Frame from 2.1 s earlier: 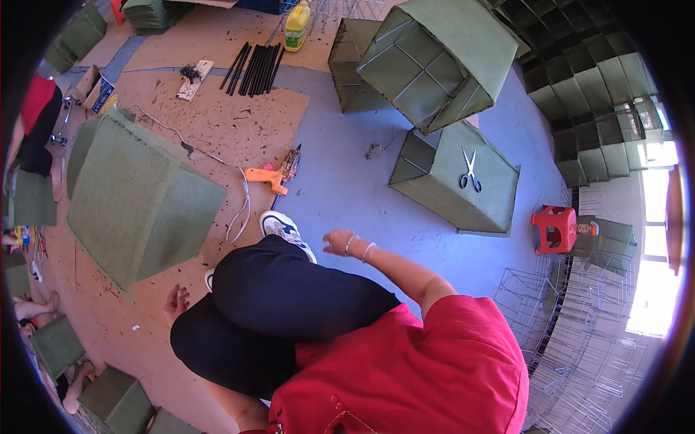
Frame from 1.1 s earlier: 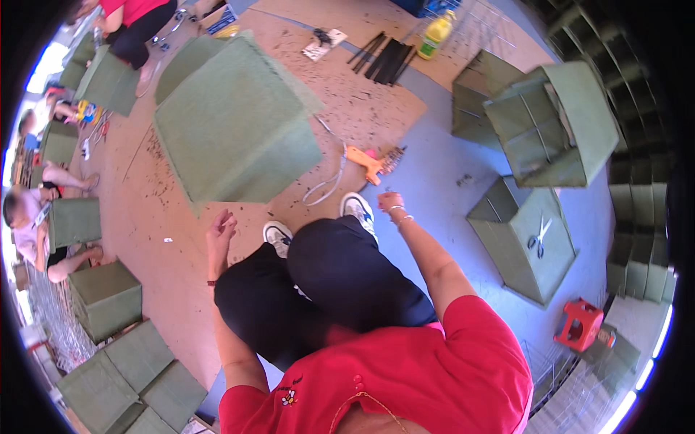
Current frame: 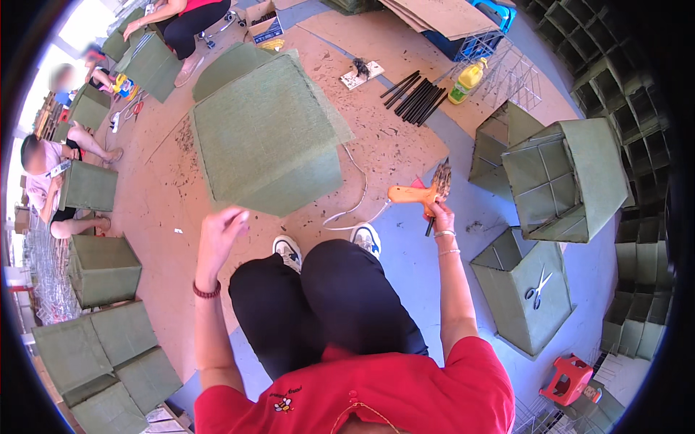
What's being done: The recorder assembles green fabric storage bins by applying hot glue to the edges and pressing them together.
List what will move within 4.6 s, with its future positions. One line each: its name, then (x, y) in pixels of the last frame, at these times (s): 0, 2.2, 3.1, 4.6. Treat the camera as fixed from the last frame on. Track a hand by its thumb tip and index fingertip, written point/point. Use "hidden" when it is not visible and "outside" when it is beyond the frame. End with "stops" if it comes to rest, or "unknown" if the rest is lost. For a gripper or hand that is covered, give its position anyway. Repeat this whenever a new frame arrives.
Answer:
green fabric storage bin: (268, 138) (212, 164) (189, 203) (254, 133)
orange hot glue gun: (430, 194) (428, 195) (415, 167) (397, 168)
left hand: (247, 216)/(248, 218) (266, 180)/(282, 164) (159, 242)/(145, 254) (242, 196)/(234, 171)
right hand: (430, 201)/(431, 200) (422, 196)/(425, 182) (413, 180)/(419, 176) (317, 120)/(320, 118)

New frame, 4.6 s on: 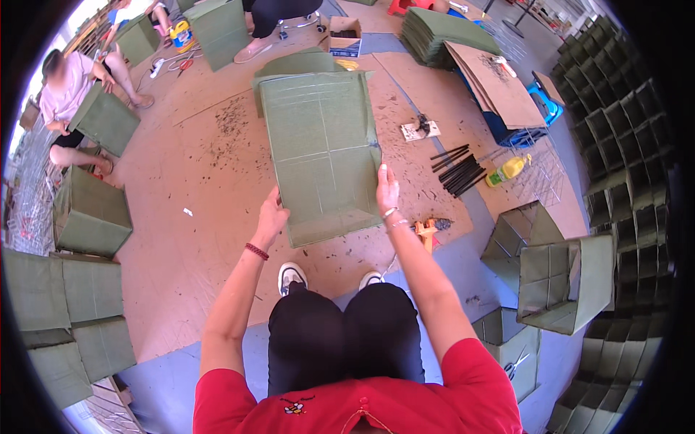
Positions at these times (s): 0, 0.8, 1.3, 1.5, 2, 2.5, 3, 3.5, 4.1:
green fabric storage bin: (323, 155) (325, 175) (317, 191) (320, 201) (320, 201) (321, 200) stops
left hand: (287, 212)/(286, 184) (261, 208)/(271, 202) (239, 220)/(248, 215) (182, 209)/(191, 215) (331, 265)/(341, 261) (345, 248)/(351, 253) (346, 243)/(350, 245) (312, 250)/(319, 254) (287, 253)/(298, 258)
right hand: (384, 167)/(383, 164) (395, 204)/(384, 196) (399, 198)/(388, 195) (479, 169)/(466, 173) (376, 257)/(365, 257) (363, 242)/(362, 245) (357, 239)/(359, 245) (334, 246)/(332, 247) (314, 251)/(313, 251)

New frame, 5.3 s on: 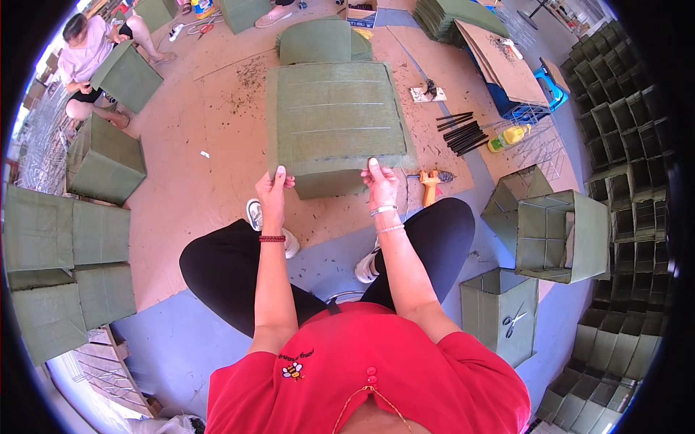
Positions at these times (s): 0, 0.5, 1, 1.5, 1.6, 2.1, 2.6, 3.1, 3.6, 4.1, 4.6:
green fabric storage bin: (338, 125) (338, 124) (338, 125) (287, 132) (282, 124) (291, 121) (292, 120) (300, 123) (311, 123) (321, 114) (297, 115)
orange hot glue gun: (432, 180) (432, 180) (432, 180) (432, 180) (432, 180) (432, 180) (432, 180) (432, 180) (432, 180) (436, 179) (467, 160)
left hand: (282, 168)/(288, 176) (279, 166)/(282, 176) (271, 163)/(277, 163) (345, 177)/(349, 176) (343, 171)/(344, 172) (334, 145)/(337, 123) (347, 128)/(348, 120) (346, 122)/(345, 118) (352, 132)/(362, 124) (354, 136)/(367, 127) (356, 139)/(364, 128)
right hand: (369, 161)/(369, 168) (385, 160)/(384, 168) (421, 160)/(410, 159) (396, 98)/(368, 104) (384, 107)/(362, 115) (368, 122)/(370, 127) (363, 105)/(363, 111) (389, 123)/(388, 129) (410, 215)/(418, 222) (420, 202)/(430, 198) (457, 189)/(453, 186)

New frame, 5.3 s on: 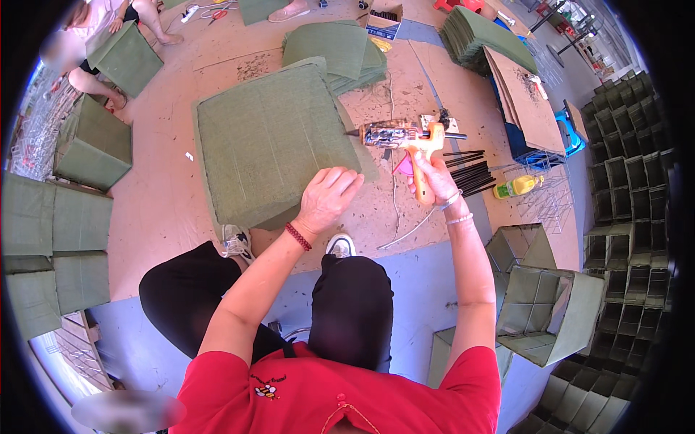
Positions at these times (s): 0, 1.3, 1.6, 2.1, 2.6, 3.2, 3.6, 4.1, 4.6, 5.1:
green fabric storage bin: (277, 146) (274, 160) (274, 159) (273, 166) (279, 170) (281, 169) (279, 169) (278, 170) (275, 163) (274, 163)
orange hot glue gun: (413, 141) (350, 350) (306, 357) (270, 322) (265, 304) (269, 298) (272, 300) (267, 304) stops
left hand: (349, 194)/(360, 179) (290, 181)/(292, 178) (263, 188)/(267, 183) (232, 198)/(232, 196) (223, 204)/(235, 196) (218, 207)/(234, 196) (218, 206)/(232, 195) (220, 204)/(235, 194) stops
right hand: (416, 152)/(410, 161) (355, 266)/(354, 254) (322, 272)/(321, 263) (272, 278)/(274, 268) (251, 282)/(253, 279) (246, 289)/(255, 274) (252, 288)/(260, 276) (252, 289)/(261, 280) (269, 286)/(261, 277) (271, 286)/(264, 277)

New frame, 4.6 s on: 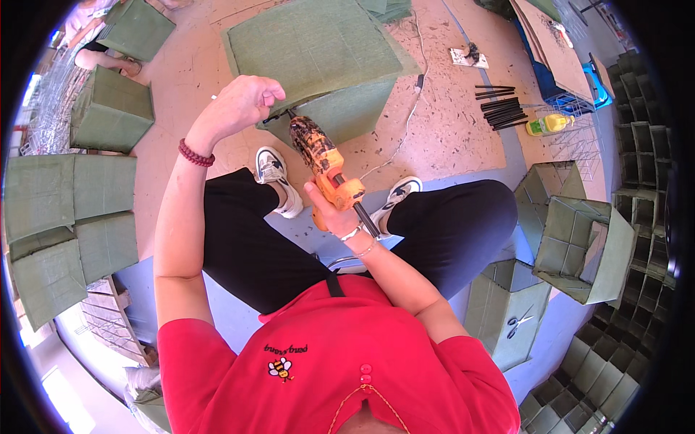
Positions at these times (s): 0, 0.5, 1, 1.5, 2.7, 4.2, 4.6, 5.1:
orange hot glue gun: (327, 167) (328, 168) (342, 165) (348, 161) (359, 158) (376, 148) (376, 148) (383, 146)
left hand: (261, 107)/(277, 98) (262, 106)/(278, 96) (271, 104)/(283, 96) (286, 94)/(281, 94) (303, 88)/(297, 86) (318, 81)/(312, 80) (325, 78)/(318, 77) (331, 76)/(325, 75)
right hand: (311, 198)/(303, 186) (313, 199)/(306, 187) (320, 188)/(322, 185) (325, 183)/(328, 180) (329, 180)/(333, 173) (352, 163)/(355, 163) (353, 163)/(356, 163) (358, 160)/(362, 160)

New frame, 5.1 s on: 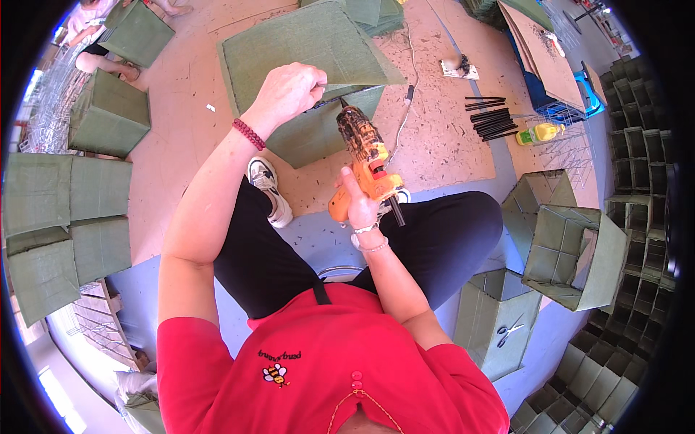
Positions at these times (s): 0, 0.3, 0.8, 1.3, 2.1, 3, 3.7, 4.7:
orange hot glue gun: (367, 156) (372, 154) (382, 153) (393, 150) (406, 141) (404, 143) (400, 145) (394, 146)
left hand: (317, 89)/(312, 88) (322, 86)/(319, 86) (324, 86)/(322, 84) (325, 86)/(324, 83) (329, 82)/(328, 81) stops
right hand: (343, 171)/(347, 170) (347, 167)/(351, 169) (356, 163)/(361, 162) (370, 157)/(372, 158) (384, 146)/(387, 142) (383, 148)/(383, 145) (380, 151)/(380, 150) (374, 154)/(374, 154)

